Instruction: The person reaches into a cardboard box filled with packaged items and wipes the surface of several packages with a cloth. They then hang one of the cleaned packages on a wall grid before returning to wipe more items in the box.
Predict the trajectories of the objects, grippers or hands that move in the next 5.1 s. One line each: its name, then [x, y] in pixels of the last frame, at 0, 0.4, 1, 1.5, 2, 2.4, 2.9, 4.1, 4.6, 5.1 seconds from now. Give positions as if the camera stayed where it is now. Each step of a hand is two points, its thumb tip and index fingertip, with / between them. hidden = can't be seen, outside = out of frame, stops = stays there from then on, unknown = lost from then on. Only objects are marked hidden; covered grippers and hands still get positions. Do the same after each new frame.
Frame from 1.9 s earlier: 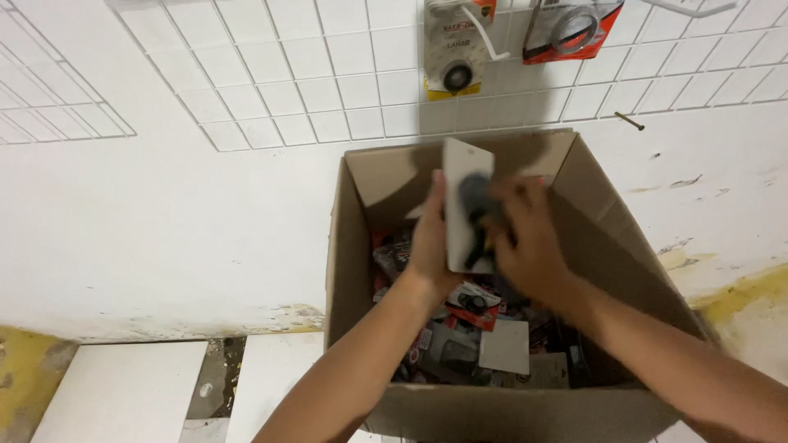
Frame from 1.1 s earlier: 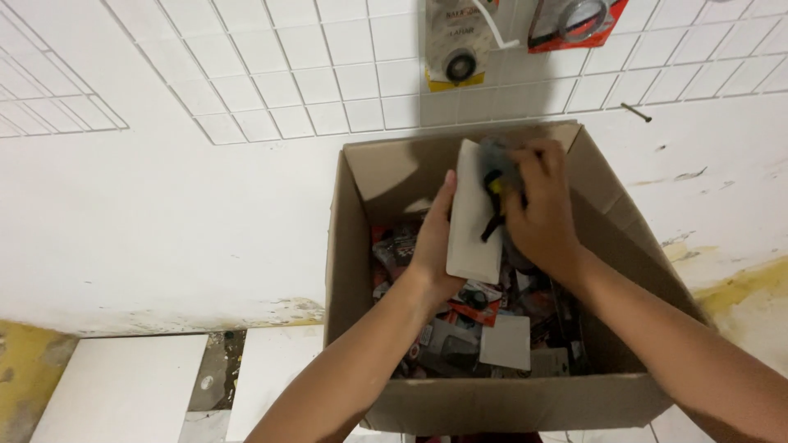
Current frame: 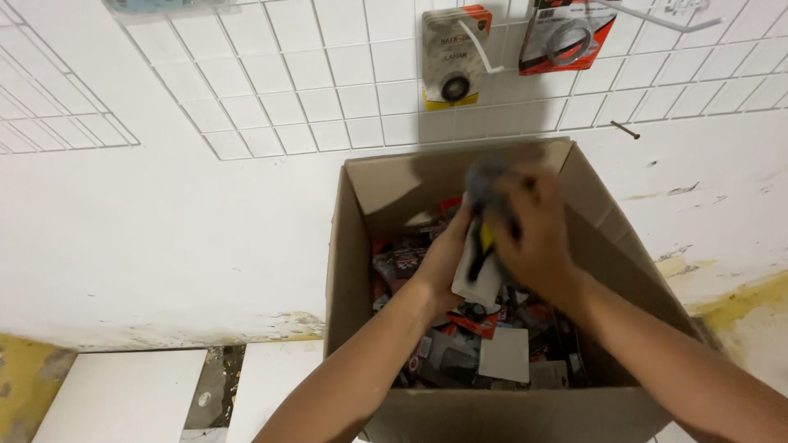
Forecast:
gray blister package with white back: [480, 246] [478, 238] [464, 198] [468, 181] [461, 217] [481, 216] [638, 111] hidden hidden hidden
gray cloth with black and yellow trim: [490, 203] [505, 205] [526, 254] [472, 225] [524, 212] [507, 319] stops
left hand: [460, 193]/[494, 220] [464, 189]/[497, 206] [456, 182]/[431, 179] [442, 187]/[438, 178] [429, 191]/[418, 175] [458, 217]/[472, 199] [607, 133]/[631, 70] unknown
right hand: [491, 208]/[493, 182] [496, 183]/[503, 165] [503, 220]/[505, 202] [460, 229]/[465, 200] [502, 189]/[514, 171] [500, 258]/[493, 249] [721, 135]/[654, 114] unknown

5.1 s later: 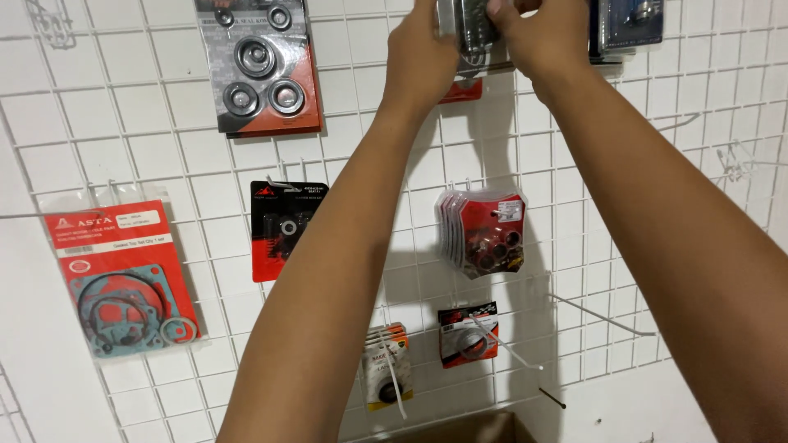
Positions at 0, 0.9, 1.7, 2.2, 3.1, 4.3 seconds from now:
gray blister package with white back: [474, 27] [464, 64] hidden hidden hidden hidden
left hand: [453, 38]/outside [441, 93]/[435, 39] outside/[449, 385] outside outside outside
right hand: [499, 9]/[513, 3] [483, 79]/[505, 50] [461, 407]/[463, 390] outside outside outside

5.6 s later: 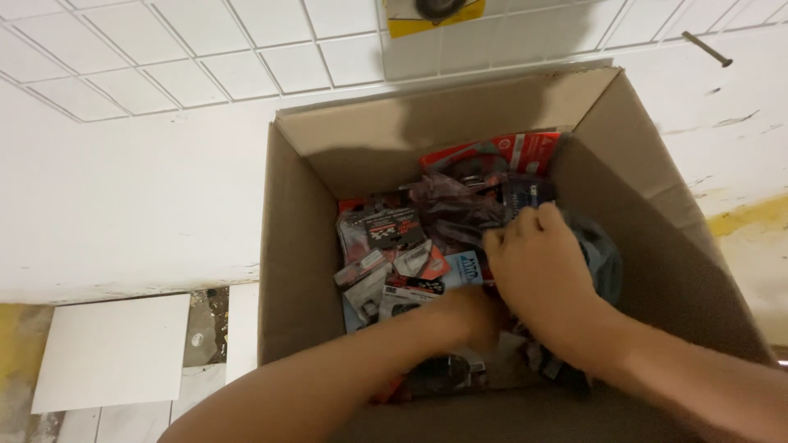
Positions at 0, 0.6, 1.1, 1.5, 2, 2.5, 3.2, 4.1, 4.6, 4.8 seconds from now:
gray cloth with black and yellow trim: [591, 256] [601, 252] [514, 297] [544, 313] [467, 349] [436, 356] outside [458, 318] [396, 397] [451, 320]
white and yellow bearing package: hidden [466, 293] [485, 282] [477, 215] [465, 248] [423, 225] [416, 212] [456, 250] [443, 228] [450, 239]
left hand: [507, 351]/[507, 330] [459, 271]/[443, 254] [475, 301]/[472, 273] [488, 220]/[476, 149] [430, 180]/[485, 199] [499, 211]/[452, 171] [425, 194]/[454, 201] [429, 186]/[495, 209] [405, 176]/[457, 184] [426, 176]/[480, 193]
right hand: [505, 249]/[511, 239] [520, 226]/[518, 216] [511, 214]/[492, 191] [572, 133]/[520, 78] [478, 187]/[506, 99] [498, 220]/[484, 137] [493, 241]/[469, 179] [515, 180]/[479, 135] [464, 246]/[423, 229] [508, 179]/[470, 147]

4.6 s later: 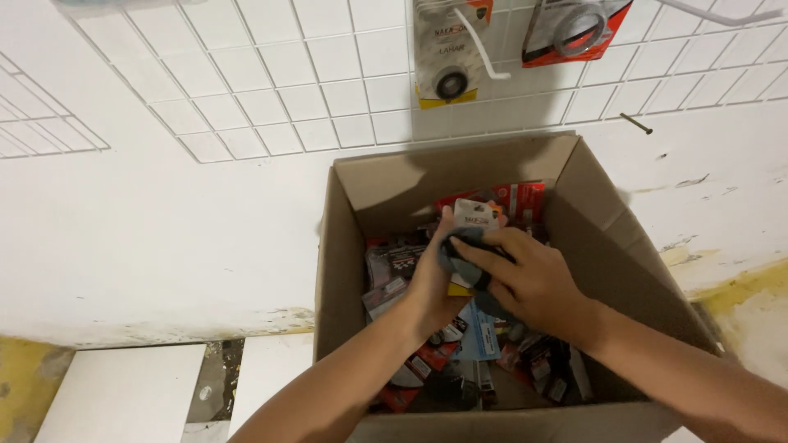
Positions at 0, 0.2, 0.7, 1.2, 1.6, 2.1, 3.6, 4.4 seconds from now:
gray cloth with black and yellow trim: [474, 262] [498, 228] [475, 258] [503, 225] [506, 219] [497, 261] [485, 256] [500, 240]
white and yellow bearing package: [474, 240] [477, 253] [475, 243] [485, 259] [482, 254] [445, 220] [485, 240] [479, 257]
left hand: [450, 200]/[481, 216] [461, 205]/[497, 225] [468, 211]/[499, 225] [472, 208]/[501, 224] [470, 198]/[502, 223] [397, 177]/[453, 187] [472, 216]/[510, 226] [459, 217]/[500, 222]
right hand: [487, 263]/[457, 246] [518, 213]/[490, 189] [490, 259]/[461, 245] [519, 216]/[502, 194] [526, 214]/[500, 191] [490, 254]/[481, 228] [507, 258]/[483, 247] [512, 229]/[494, 212]

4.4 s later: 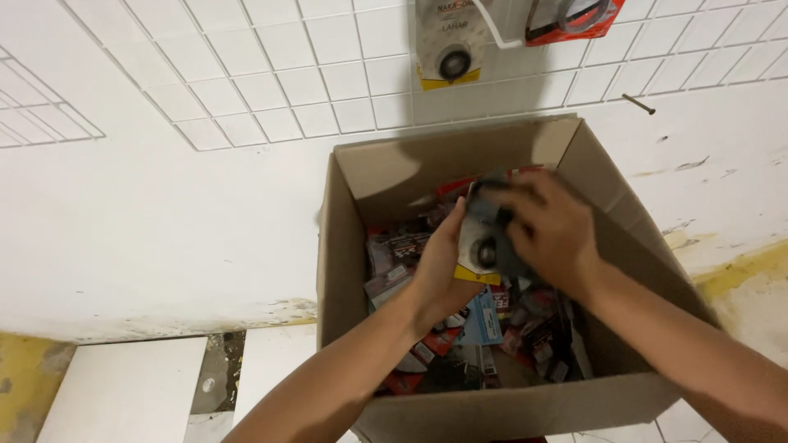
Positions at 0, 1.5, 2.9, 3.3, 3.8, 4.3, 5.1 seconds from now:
gray cloth with black and yellow trim: [500, 224] [493, 230] [500, 261] [505, 245] [492, 260] stops
white and yellow bearing package: [479, 241] [463, 221] [472, 252] [472, 247] [472, 237] [468, 246] [469, 230]
left hand: [459, 201]/[500, 206] [424, 183]/[476, 178] [452, 224]/[501, 218] [450, 214]/[499, 211] [432, 208]/[486, 207] [431, 215]/[488, 212] [442, 207]/[489, 205]
right hand: [513, 212]/[494, 196] [508, 248]/[488, 230] [515, 260]/[487, 229] [506, 243]/[499, 213] [503, 271]/[476, 240] [507, 277]/[477, 246] [510, 279]/[489, 250]

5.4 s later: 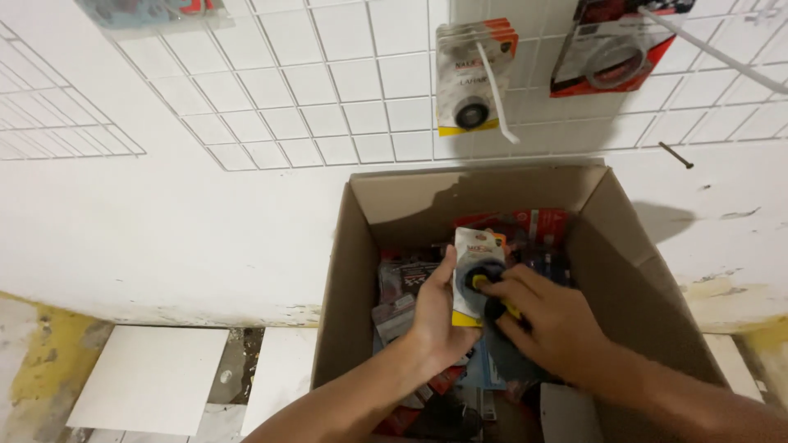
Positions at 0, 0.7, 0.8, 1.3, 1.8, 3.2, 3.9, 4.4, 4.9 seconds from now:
gray cloth with black and yellow trim: [495, 308] [482, 302] [483, 304] [516, 245] [483, 293] [497, 277] [520, 260] [471, 319] [473, 303]
white and yellow bearing package: [477, 273] [492, 274] [495, 277] [488, 286] [498, 270] [478, 278] [480, 275] [458, 257] [470, 262]
left hand: [451, 247]/[496, 250] [467, 251]/[498, 274] [476, 250]/[507, 277] [472, 250]/[500, 264] [444, 230]/[512, 257] [466, 239]/[511, 250] [450, 231]/[493, 257] [418, 229]/[470, 234] [439, 227]/[488, 237]
right hand: [504, 321]/[485, 290] [507, 310]/[478, 307] [509, 314]/[477, 312] [529, 250]/[511, 234] [492, 310]/[482, 309] [513, 290]/[494, 282] [529, 261]/[513, 247] [485, 350]/[467, 330] [496, 306]/[459, 302]

